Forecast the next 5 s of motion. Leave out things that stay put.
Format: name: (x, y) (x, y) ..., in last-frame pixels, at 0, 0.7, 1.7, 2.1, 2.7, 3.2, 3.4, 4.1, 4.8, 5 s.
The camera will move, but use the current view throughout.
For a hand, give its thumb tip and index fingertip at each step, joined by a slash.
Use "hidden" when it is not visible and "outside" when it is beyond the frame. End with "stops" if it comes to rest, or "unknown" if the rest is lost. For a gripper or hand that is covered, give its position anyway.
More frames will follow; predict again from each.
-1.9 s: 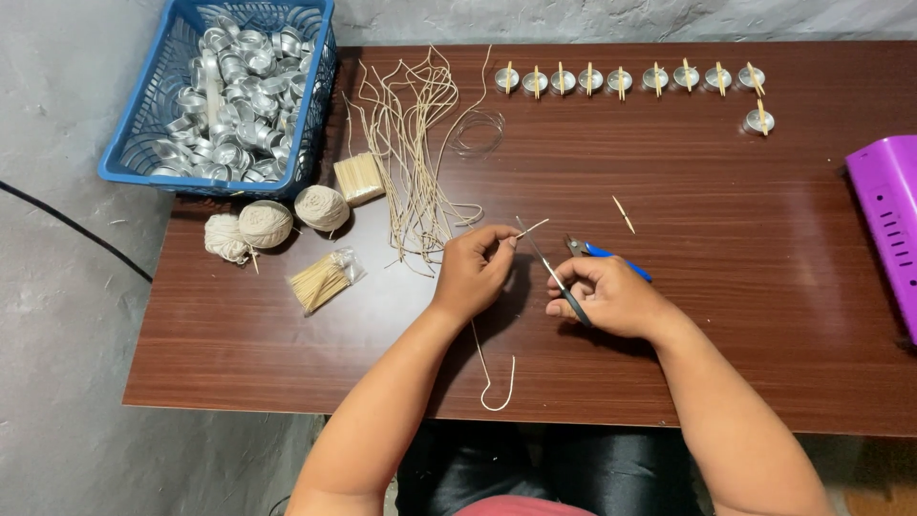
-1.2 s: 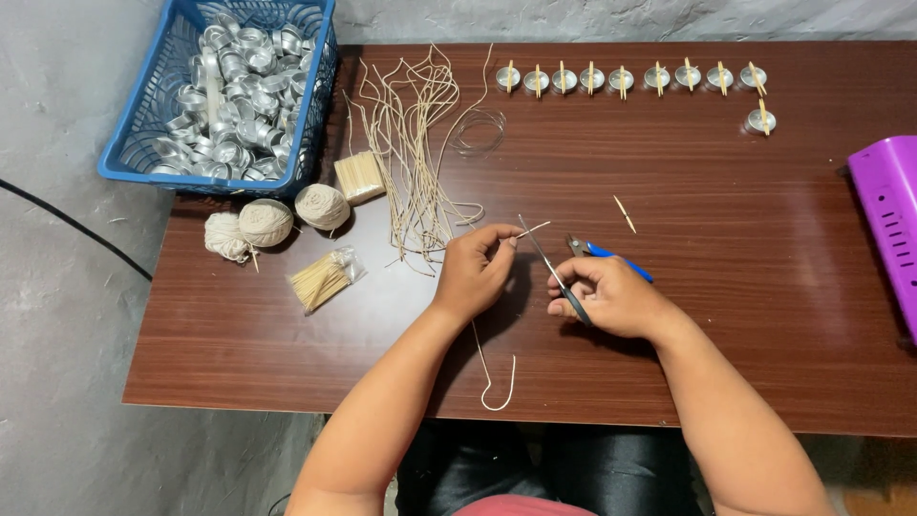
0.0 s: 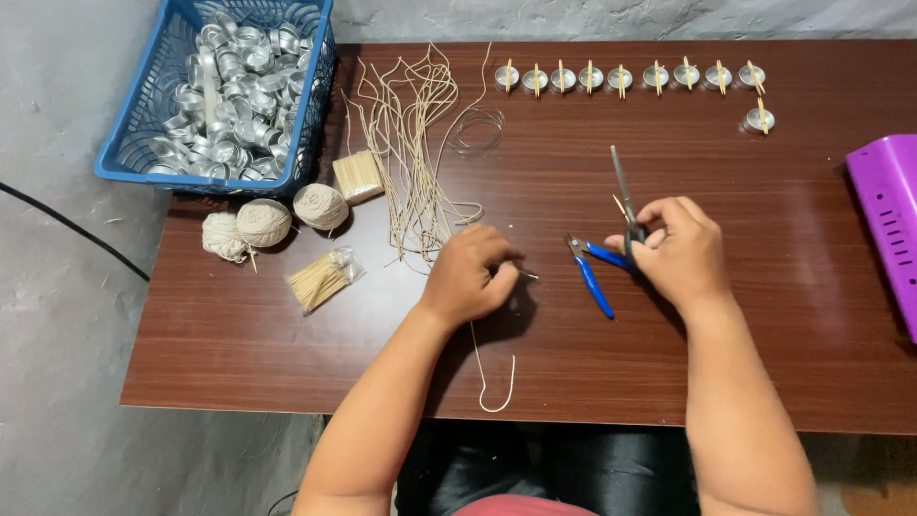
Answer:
black-handled scissors: (629, 215) (670, 227) (677, 231) (670, 231) stops
short piece of wick: hidden hidden (514, 236) (518, 237) (544, 257) (552, 269) (551, 268) (541, 280) stops
open plastic bag of toothpicks: (322, 280) (322, 280) (322, 280) (322, 280) (322, 280) (322, 280) (322, 280) (329, 275) (510, 294) (509, 301)
left hand: (512, 264)/(522, 261) (482, 236)/(483, 239) (512, 242)/(509, 224) (515, 240)/(516, 237) (539, 259)/(538, 255) (547, 272)/(546, 269) (543, 270)/(540, 268) (329, 300)/(316, 267) (508, 311)/(509, 286) (508, 315)/(510, 292)
right hand: (619, 239)/(645, 219) (650, 251)/(687, 253) (684, 248)/(697, 261) (674, 260)/(675, 258) (553, 263)/(547, 254) (551, 268)/(557, 270) (554, 267)/(559, 269) (556, 269)/(552, 264) (538, 286)/(533, 280) (537, 291)/(527, 284)

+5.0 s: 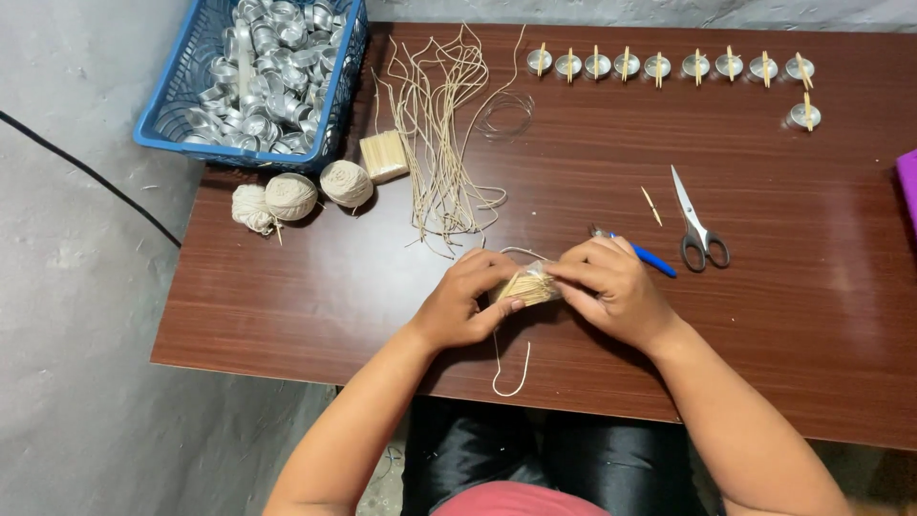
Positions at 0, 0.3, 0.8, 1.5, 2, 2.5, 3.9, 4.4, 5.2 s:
short piece of wick: (561, 269) (561, 269) (561, 269) (561, 269) (572, 248) (585, 225) (562, 244) hidden hidden
open plastic bag of toothpicks: (527, 287) (528, 291) (444, 256) (370, 272) stops
pair of toothpicks: hidden hidden (608, 230) (601, 224) (607, 224) (618, 218) (564, 242) (571, 250) (575, 253)
left hand: (526, 301)/(529, 278) (526, 304)/(531, 280) (444, 272)/(440, 247) (516, 293)/(513, 283) (560, 278)/(556, 277) (576, 232)/(580, 225) (570, 250)/(572, 232) (574, 259)/(584, 240) (575, 260)/(580, 246)
right hand: (557, 278)/(547, 270) (552, 285)/(546, 282) (636, 222)/(631, 226) (629, 214)/(625, 221) (638, 212)/(633, 222) (646, 210)/(632, 223) (583, 248)/(579, 255) (581, 263)/(582, 276) (583, 265)/(587, 282)

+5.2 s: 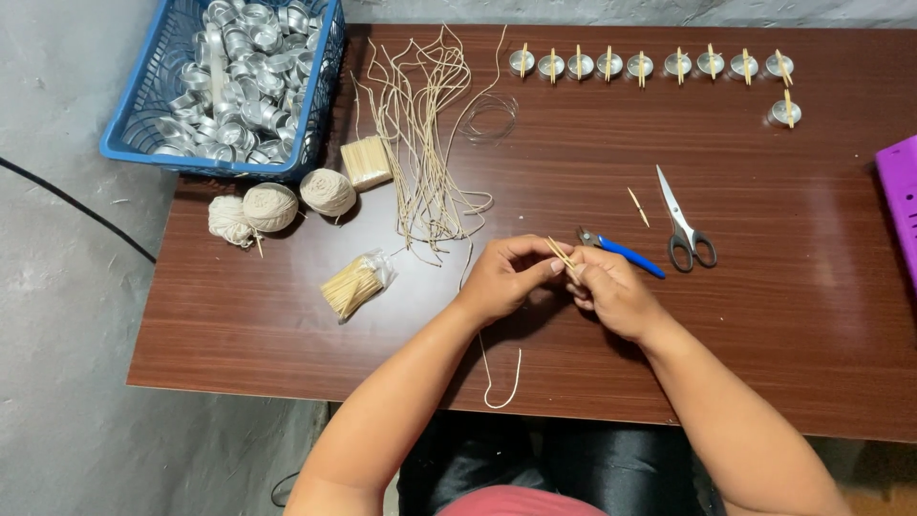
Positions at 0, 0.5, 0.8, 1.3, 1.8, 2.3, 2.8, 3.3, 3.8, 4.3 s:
pair of toothpicks: (563, 257) (569, 263) (568, 264) (566, 262) (565, 266) (566, 265) (570, 266) (568, 267) (566, 281) (563, 266)
left hand: (564, 264)/(568, 250) (570, 274)/(569, 269) (567, 274)/(566, 269) (567, 273)/(566, 267) (569, 276)/(569, 264) (571, 275)/(571, 262) (569, 270)/(570, 261) (568, 267)/(569, 261) (551, 279)/(553, 284) (545, 267)/(548, 271)
right hand: (572, 268)/(577, 286) (579, 273)/(585, 285) (582, 275)/(588, 287) (580, 274)/(586, 286) (577, 276)/(589, 286) (576, 278)/(590, 288) (576, 274)/(590, 284) (573, 275)/(589, 284) (573, 286)/(591, 298) (569, 271)/(566, 273)

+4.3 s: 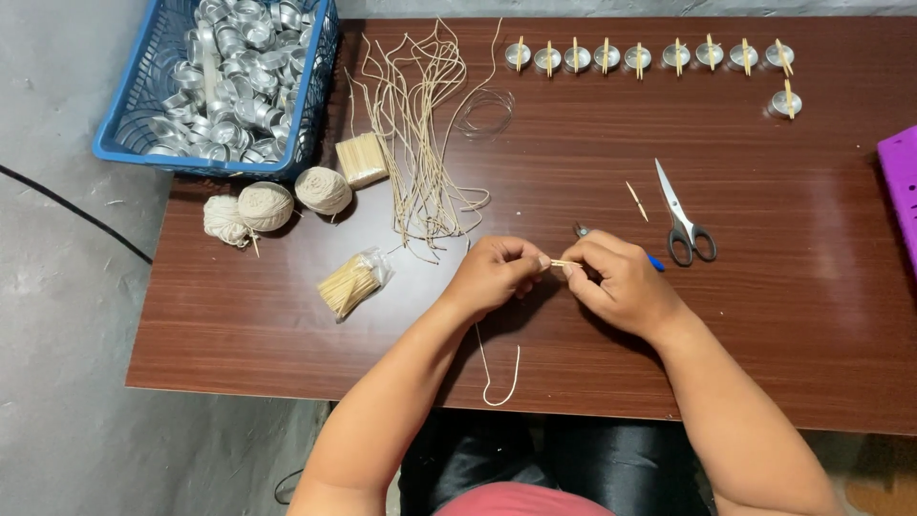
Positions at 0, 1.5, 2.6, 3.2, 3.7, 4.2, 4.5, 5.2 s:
short piece of wick: (546, 262) (555, 257) (554, 253) (556, 255) (552, 248) (548, 243) (531, 228) (521, 221)
pair of toothpicks: (560, 262) (556, 257) (555, 255) (557, 255) (562, 245) (557, 239) (540, 221) (530, 214)
single toothpick: (636, 201) (636, 201) (636, 201) (636, 201) (636, 201) (633, 198) (618, 191) (532, 258)
left hand: (541, 263)/(546, 267) (550, 260)/(556, 258) (548, 257)/(554, 255) (554, 258)/(557, 256) (548, 252)/(552, 248) (546, 249)/(548, 244) (535, 232)/(538, 233) (522, 225)/(527, 227)
right hand: (566, 267)/(563, 269) (564, 253)/(559, 253) (564, 256)/(557, 249) (566, 252)/(557, 257) (653, 191)/(649, 176) (641, 208)/(643, 196) (626, 199)/(636, 166) (544, 261)/(545, 227)

